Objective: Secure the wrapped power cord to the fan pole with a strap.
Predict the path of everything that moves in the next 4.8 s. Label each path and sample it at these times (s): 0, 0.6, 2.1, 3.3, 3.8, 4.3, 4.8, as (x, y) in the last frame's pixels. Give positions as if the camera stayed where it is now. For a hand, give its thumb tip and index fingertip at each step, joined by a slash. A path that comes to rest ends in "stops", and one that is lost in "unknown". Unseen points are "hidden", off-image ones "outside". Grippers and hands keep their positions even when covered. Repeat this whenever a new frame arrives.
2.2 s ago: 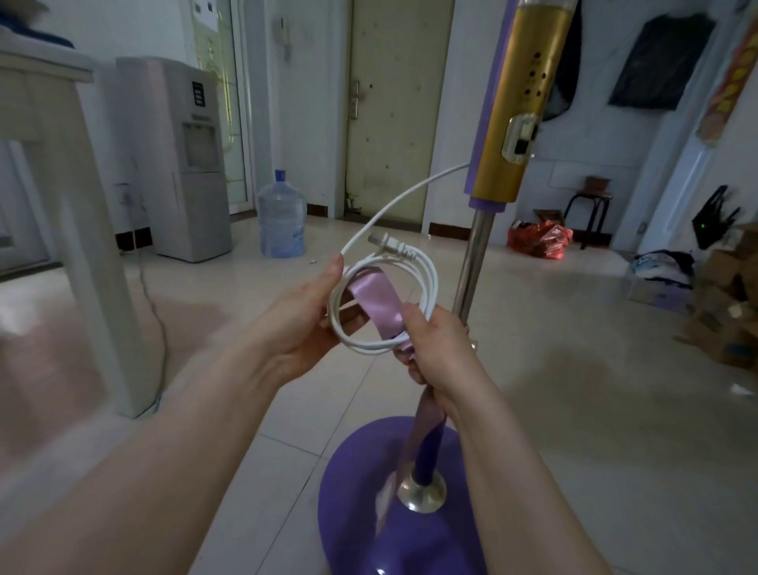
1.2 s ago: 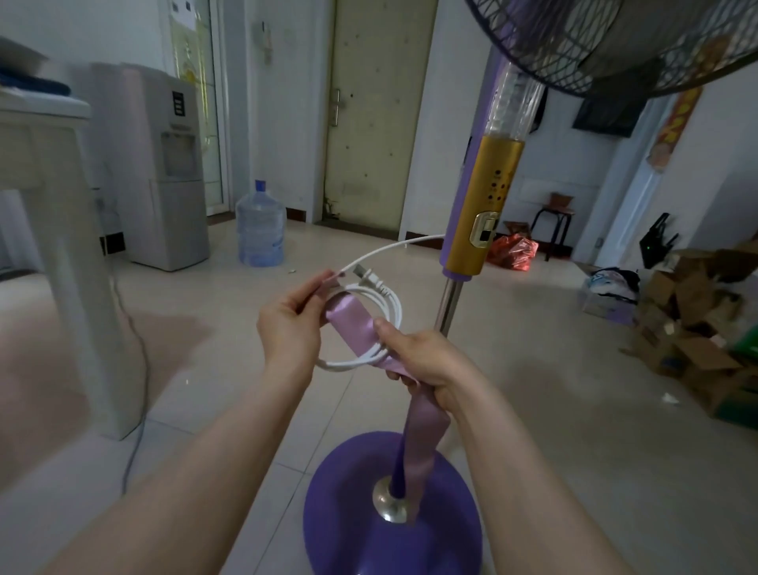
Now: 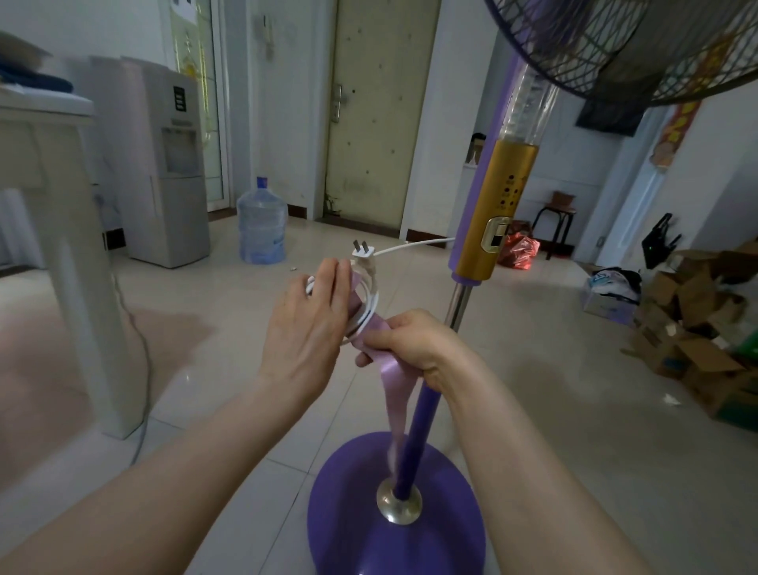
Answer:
coiled white power cord: (359, 299) (353, 308) (358, 304) (341, 310) (343, 313) (344, 314) (362, 322)
pink satin strap: (384, 353) (387, 286) (358, 304) (356, 314) (359, 325) (355, 315) (357, 316)
left hand: (324, 333)/(334, 262) (331, 337)/(339, 283) (358, 332)/(335, 275) (348, 333)/(339, 278) (337, 331)/(330, 271) (333, 336)/(334, 276) (347, 353)/(346, 295)
right hand: (360, 337)/(361, 343) (388, 256)/(390, 264) (432, 280)/(426, 265) (351, 357)/(355, 365) (358, 359)/(373, 377) (367, 316)/(360, 295) (359, 316)/(381, 304)

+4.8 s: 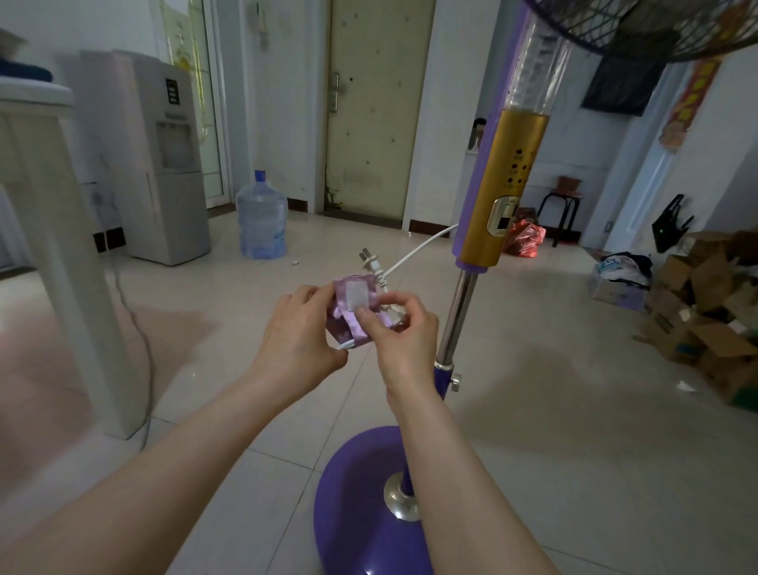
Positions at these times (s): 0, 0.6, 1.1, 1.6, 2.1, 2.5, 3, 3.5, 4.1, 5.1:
coiled white power cord: (361, 314) (358, 334) (352, 337) (357, 342) (368, 346) (364, 348) (386, 336) (374, 367) (389, 373) (390, 365)
pink satin strap: (355, 308) (363, 313) (353, 314) (362, 320) (376, 324) (363, 326) (378, 342) (383, 345) (397, 356) (389, 345)
left hand: (345, 348)/(343, 286) (340, 316)/(338, 302) (300, 281)/(299, 288) (323, 296)/(328, 300) (356, 301)/(355, 291) (326, 291)/(326, 285) (369, 372)/(367, 340) (366, 353)/(368, 348) (373, 371)/(375, 350) (361, 376)/(374, 351)
right hand: (357, 308)/(381, 295) (364, 311)/(367, 298) (366, 307)/(368, 297) (360, 319)/(360, 305) (356, 318)/(361, 308) (352, 326)/(367, 317) (384, 317)/(365, 332) (375, 347)/(374, 335) (388, 344)/(386, 339) (375, 344)/(379, 339)

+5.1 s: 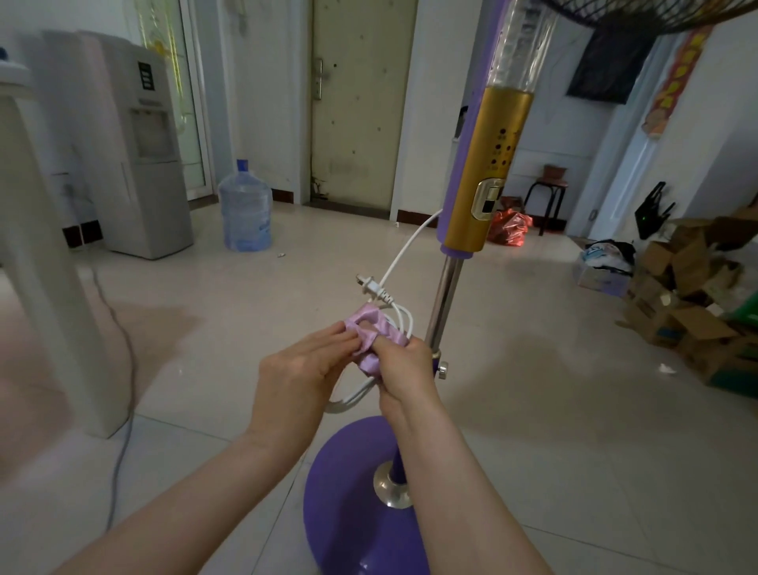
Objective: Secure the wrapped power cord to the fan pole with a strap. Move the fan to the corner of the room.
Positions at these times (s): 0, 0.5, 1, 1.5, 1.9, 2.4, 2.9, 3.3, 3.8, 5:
purple and gold pedestal fan: (477, 198) (477, 198) (477, 198) (477, 198) (477, 198) (477, 198) (477, 198) (477, 198) (481, 189) (489, 172)
coiled white power cord: (374, 353) (365, 363) (367, 360) (380, 350) (370, 357) (380, 356) (380, 346) (407, 342) (413, 313) (407, 302)
pink satin strap: (373, 333) (374, 342) (374, 346) (382, 344) (376, 343) (378, 350) (377, 345) (409, 337) hidden (399, 325)
left hand: (345, 365)/(357, 339) (364, 339)/(354, 329) (357, 325)/(363, 317) (356, 332)/(361, 338) (360, 332)/(357, 329) (386, 379)/(386, 343) (359, 360)/(363, 344) (395, 372)/(385, 344) (457, 320)/(428, 302) (463, 285)/(454, 305)
right hand: (359, 332)/(363, 327) (365, 343)/(377, 320) (389, 355)/(375, 348) (385, 354)/(378, 340) (375, 346)/(372, 337) (369, 341)/(360, 349) (362, 354)/(358, 350) (426, 345)/(422, 315) (458, 179)/(530, 138) (467, 67)/(523, 54)

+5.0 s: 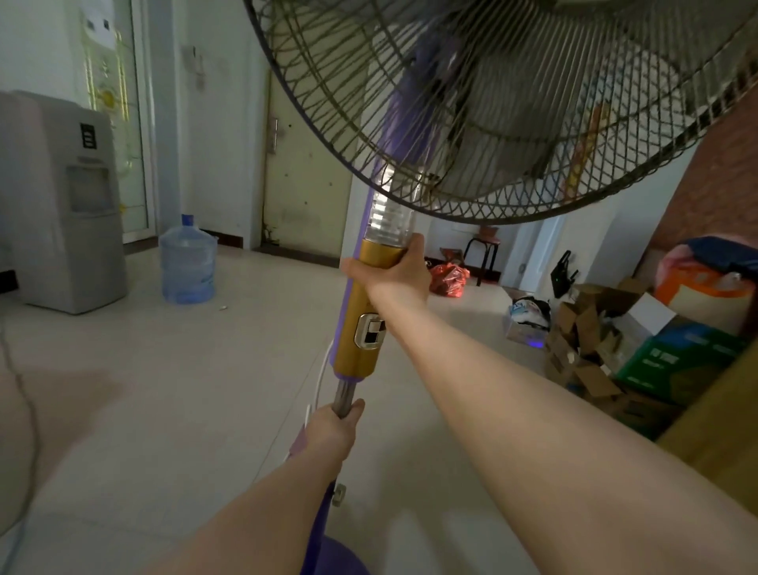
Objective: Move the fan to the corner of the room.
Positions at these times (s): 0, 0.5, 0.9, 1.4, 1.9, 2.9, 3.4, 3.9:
purple and gold pedestal fan: (364, 330) (437, 156) outside outside hidden hidden hidden hidden
coiled white power cord: (307, 420) (332, 321) (433, 182) (708, 101) hidden hidden hidden hidden
pink satin strap: (297, 442) (336, 320) (440, 177) (715, 95) hidden hidden hidden hidden
left hand: (358, 399)/(352, 415) (403, 295)/(395, 316) (525, 165)/(505, 210) outside unknown
right hand: (344, 256)/(389, 244) (421, 58)/(474, 54) outside outside unknown

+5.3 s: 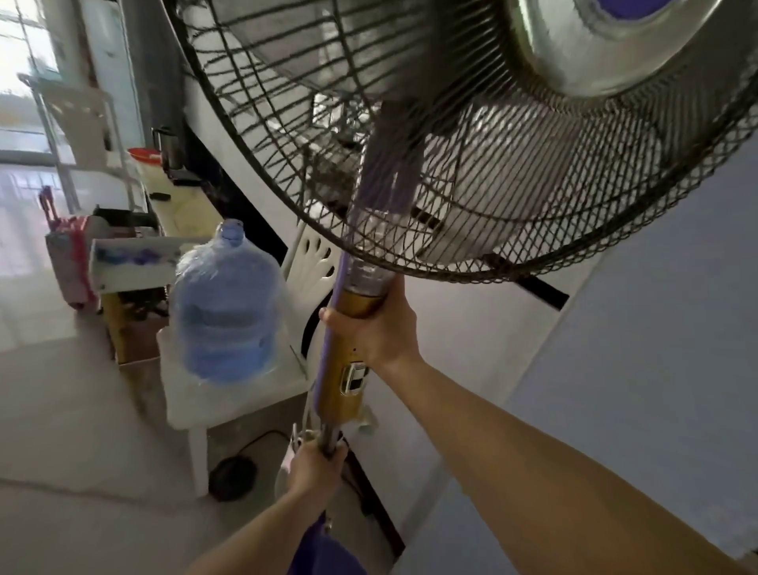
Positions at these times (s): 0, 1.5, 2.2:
purple and gold pedestal fan: (347, 376) (346, 424) (339, 424)
coiled white power cord: (290, 456) (308, 475) (303, 470)
left hand: (339, 445)/(335, 444) (342, 454)/(339, 465) (341, 448)/(333, 453)
right hand: (320, 315)/(364, 276) (331, 401)/(359, 384) (326, 396)/(347, 385)

